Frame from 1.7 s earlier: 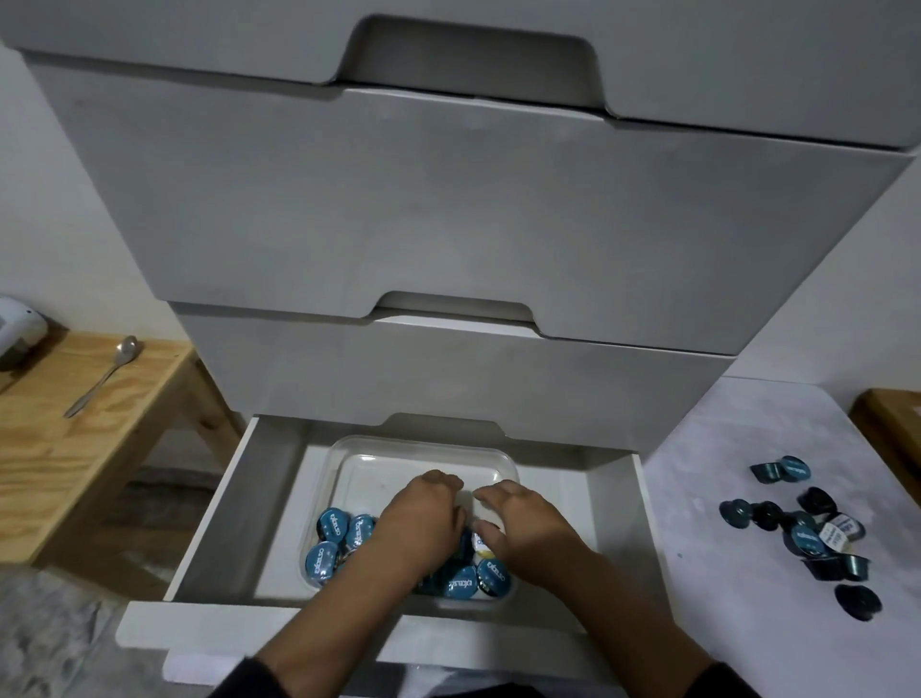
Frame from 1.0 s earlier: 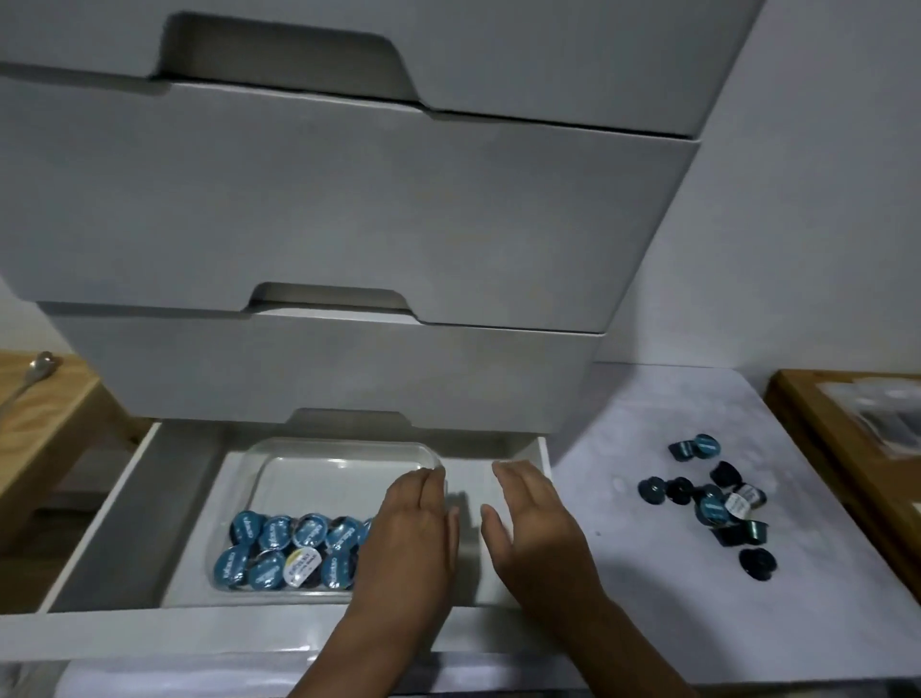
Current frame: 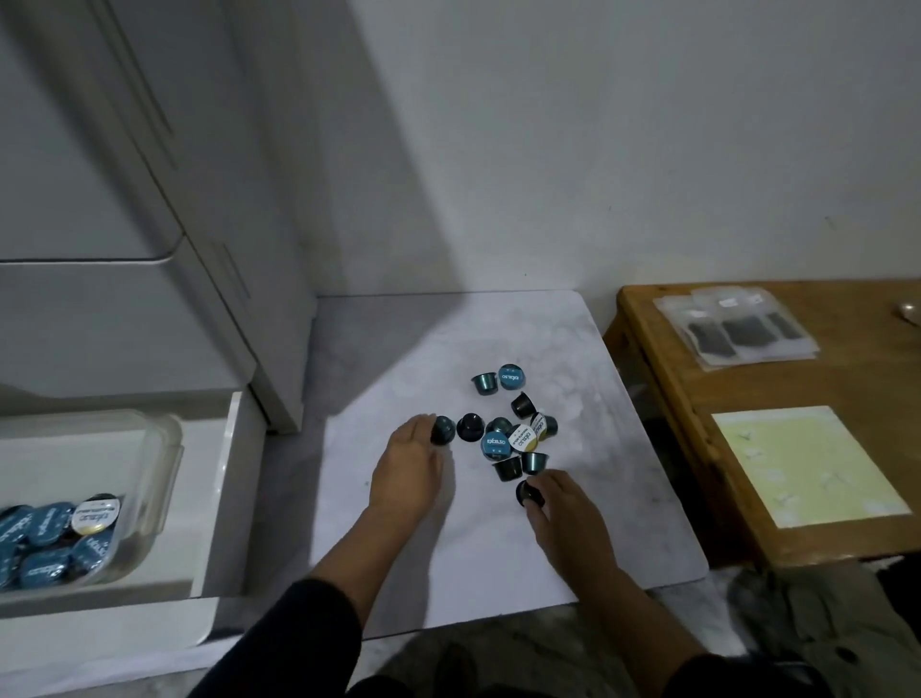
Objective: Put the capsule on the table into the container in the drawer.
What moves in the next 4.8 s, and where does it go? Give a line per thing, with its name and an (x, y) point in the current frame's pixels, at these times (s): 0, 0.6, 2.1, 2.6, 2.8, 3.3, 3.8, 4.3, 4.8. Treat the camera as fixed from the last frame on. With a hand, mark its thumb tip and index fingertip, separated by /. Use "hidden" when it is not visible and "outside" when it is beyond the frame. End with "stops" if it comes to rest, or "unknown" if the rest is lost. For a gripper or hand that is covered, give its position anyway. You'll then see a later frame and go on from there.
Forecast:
white-lidded coffee capsule: (442, 430) (451, 451) (393, 427) (8, 429) outside outside outside outside outside
teal-lidded coffee capsule: (528, 494) (517, 504) (458, 438) (143, 439) (31, 453) outside outside outside outside
left hand: (430, 452)/(433, 417) (451, 445)/(458, 435) (377, 438)/(373, 418) outside outside outside outside outside outside
right hand: (523, 506)/(527, 491) (514, 499)/(516, 489) (464, 442)/(464, 415) (158, 441)/(128, 429) (36, 456)/(7, 446) outside outside outside outside

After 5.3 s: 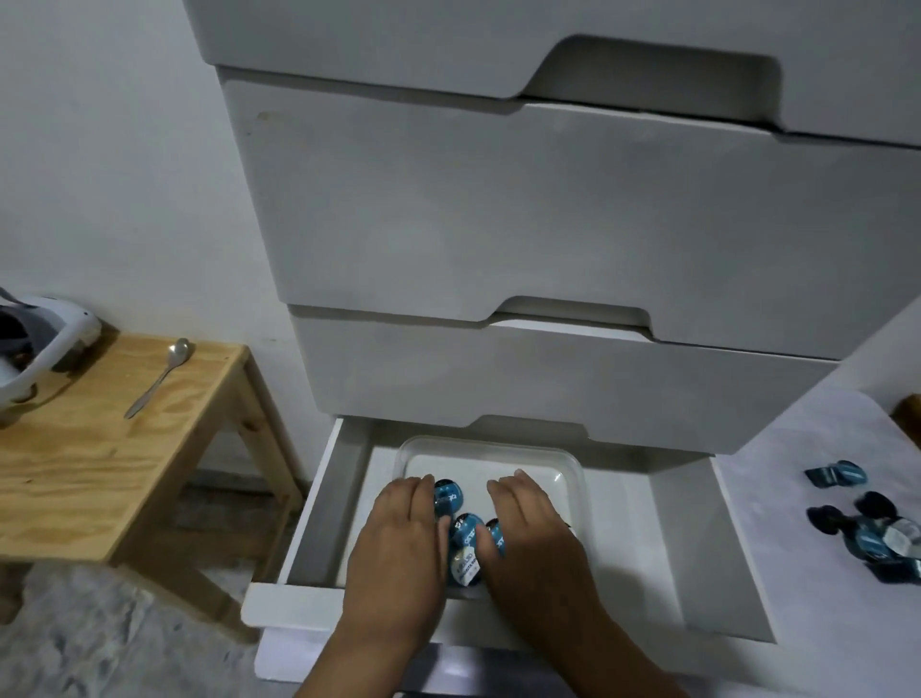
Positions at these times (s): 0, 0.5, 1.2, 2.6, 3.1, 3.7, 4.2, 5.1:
teal-lidded coffee capsule: (825, 518) (825, 518) (825, 518) (825, 542) (863, 551) outside (805, 514) (479, 493)
teal-lidded coffee capsule: (888, 570) (888, 570) (886, 568) (870, 579) (879, 583) outside (837, 508) (516, 499)
left hand: (448, 501)/(436, 451) (771, 595)/(748, 541) (864, 548)/(843, 522) (829, 552)/(847, 539) (853, 552)/(864, 546) (906, 507)/outside (786, 494)/(816, 486) (472, 471)/(484, 476)
right hand: (483, 527)/(487, 503) (805, 583)/(791, 546) (916, 574)/(914, 552) (909, 586)/(902, 585) (917, 590)/(909, 584) outside (875, 502)/(873, 492) (536, 486)/(519, 485)

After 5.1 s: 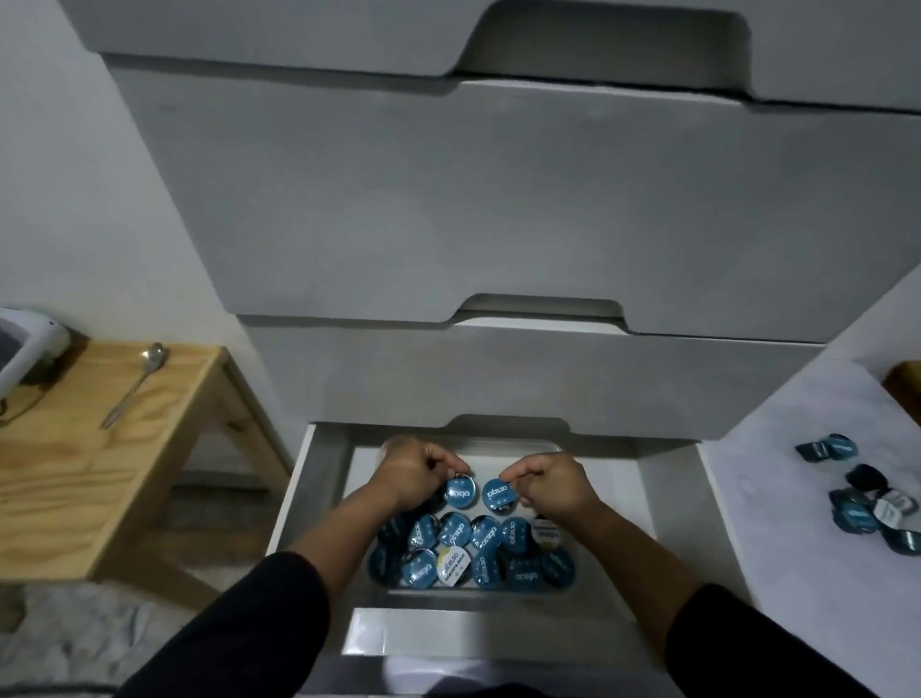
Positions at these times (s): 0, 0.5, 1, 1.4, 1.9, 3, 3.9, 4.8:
teal-lidded coffee capsule: (855, 517) (855, 517) (855, 517) (855, 517) (855, 517) (863, 518) (877, 544) (864, 505)
white-lidded coffee capsule: (902, 541) (902, 541) (902, 541) (902, 541) (902, 541) (906, 540) (906, 557) (912, 504)
left hand: (453, 469)/(466, 473) (446, 472)/(469, 479) (458, 469)/(473, 469) (463, 495)/(465, 471) (554, 510)/(532, 450) (902, 533)/(878, 505) (890, 551)/(905, 529) (870, 503)/(907, 487)
right hand: (519, 482)/(501, 481) (510, 490)/(497, 483) (498, 477)/(494, 467) (497, 509)/(496, 496) (590, 528)/(590, 503) outside outside outside

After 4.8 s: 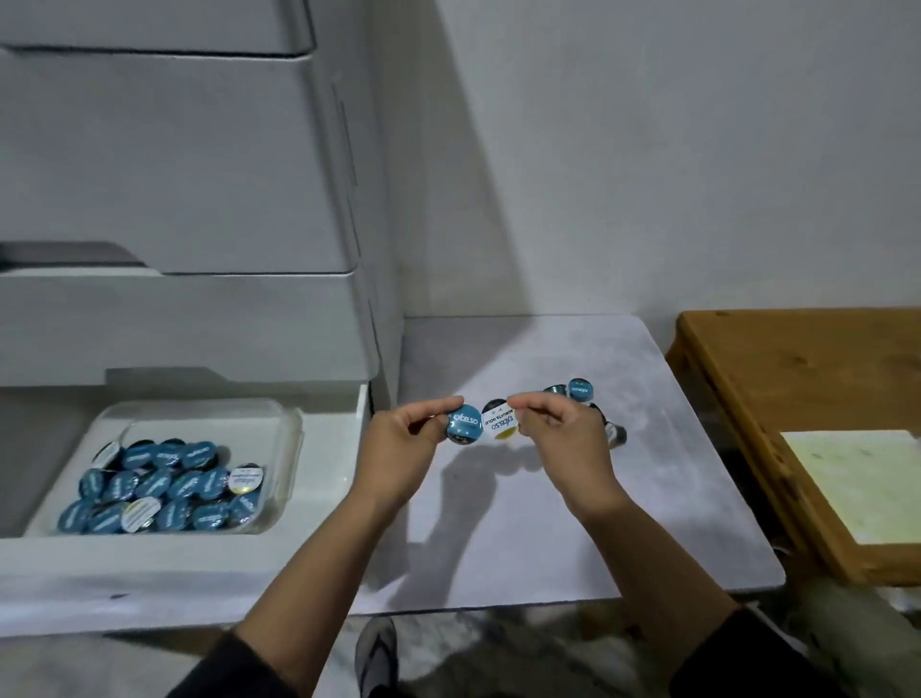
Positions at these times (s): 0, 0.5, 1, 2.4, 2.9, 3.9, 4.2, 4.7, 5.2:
teal-lidded coffee capsule: (463, 423) (213, 433) (221, 437) (225, 450) stops
white-lidded coffee capsule: (499, 419) (265, 431) (245, 440) (255, 447) stops
white-lidded coffee capsule: (564, 433) (564, 433) (564, 433) (564, 433) (564, 433) (564, 433) (564, 433) (572, 437) (540, 430)
left hand: (444, 418)/(465, 400) (196, 419)/(215, 408) (204, 419)/(223, 418) (208, 433)/(224, 435) (181, 444)/(193, 430) (517, 497)/(514, 461) (542, 464)/(543, 446) (570, 443)/(590, 430) (541, 438)/(543, 424)
right hand: (521, 412)/(507, 402) (275, 416)/(253, 412) (260, 431)/(236, 426) (257, 436)/(262, 434) (215, 439)/(236, 416) (575, 498)/(582, 480) (599, 462)/(602, 443) (599, 441)/(594, 435) (595, 449)/(590, 441)

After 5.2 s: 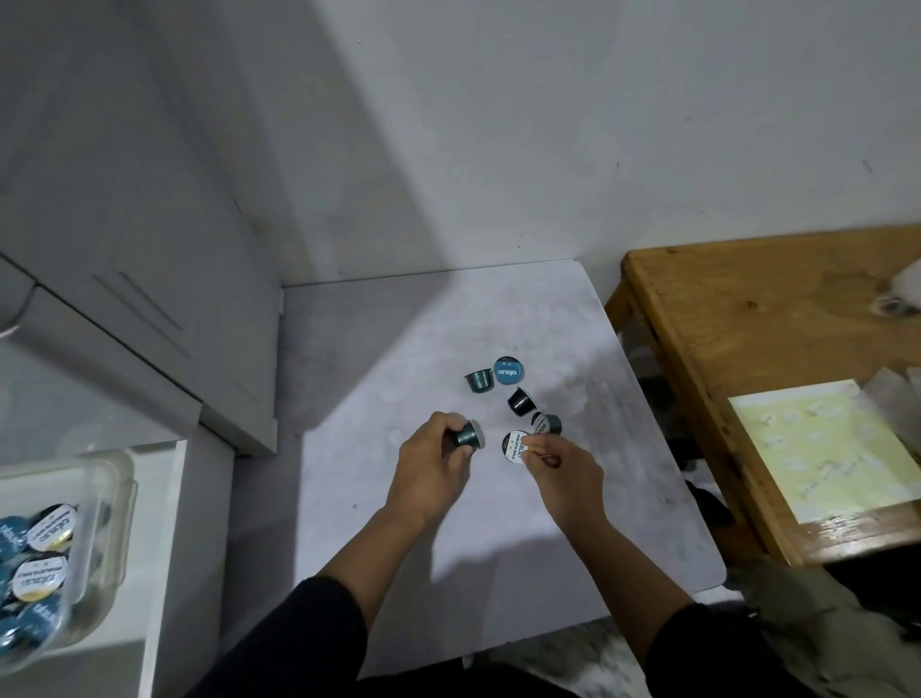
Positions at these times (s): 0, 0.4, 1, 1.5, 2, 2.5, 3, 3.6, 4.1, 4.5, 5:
white-lidded coffee capsule: (462, 436) (460, 442) (466, 449) (364, 438) outside outside outside outside outside stops
white-lidded coffee capsule: (515, 446) (510, 448) (507, 458) (420, 431) outside outside outside outside outside stops
left hand: (463, 449)/(465, 431) (452, 455)/(470, 429) (451, 449)/(457, 436) (344, 466)/(336, 437) outside outside outside outside outside outside outside
right hand: (528, 454)/(522, 441) (523, 455)/(515, 443) (523, 460)/(513, 452) (444, 444)/(434, 421) (24, 559)/outside outside outside outside outside outside outside

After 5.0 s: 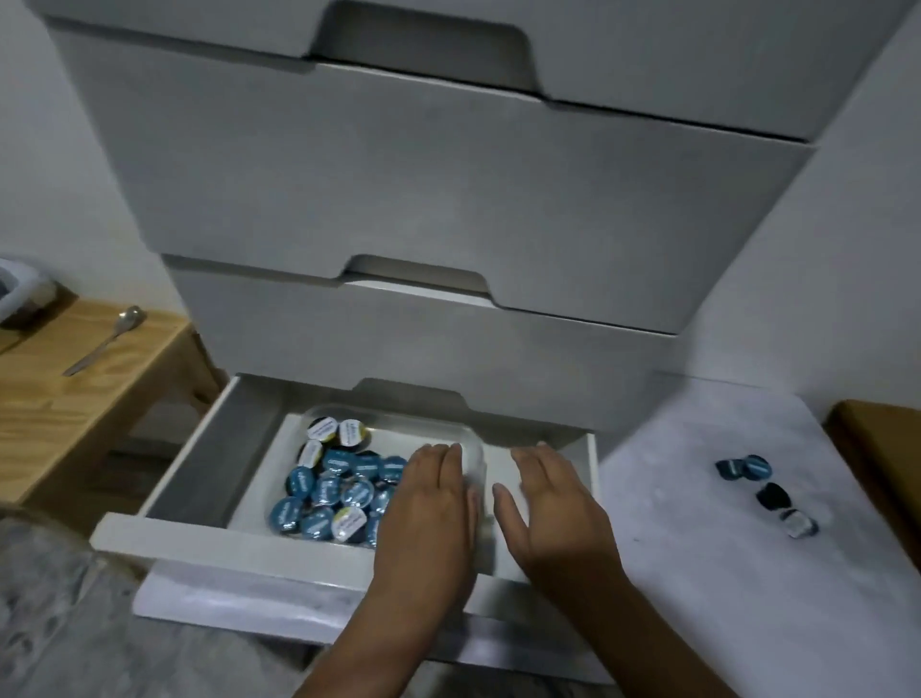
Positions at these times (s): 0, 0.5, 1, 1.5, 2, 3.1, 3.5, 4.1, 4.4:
white-lidded coffee capsule: (730, 469) (730, 469) (730, 469) (735, 474) (741, 482) (603, 458) (413, 439) (383, 439) (380, 439)
white-lidded coffee capsule: (799, 524) (799, 524) (801, 525) (780, 531) (780, 539) (643, 468) (449, 463) (418, 444) (410, 444)
left hand: (479, 483)/(459, 420) (762, 570)/(737, 515) (751, 497)/(729, 474) (751, 475)/(763, 468) (742, 480)/(758, 472) (605, 464)/(620, 443) (398, 433)/(410, 420) (363, 418)/(373, 416) (358, 422)/(370, 422)
right hand: (499, 479)/(513, 457) (791, 586)/(797, 570) (823, 522)/(825, 509) (810, 512)/(803, 510) (815, 530)/(806, 522) (690, 476)/(685, 460) (468, 462)/(459, 451) (424, 438)/(416, 431) (415, 436)/(405, 435)

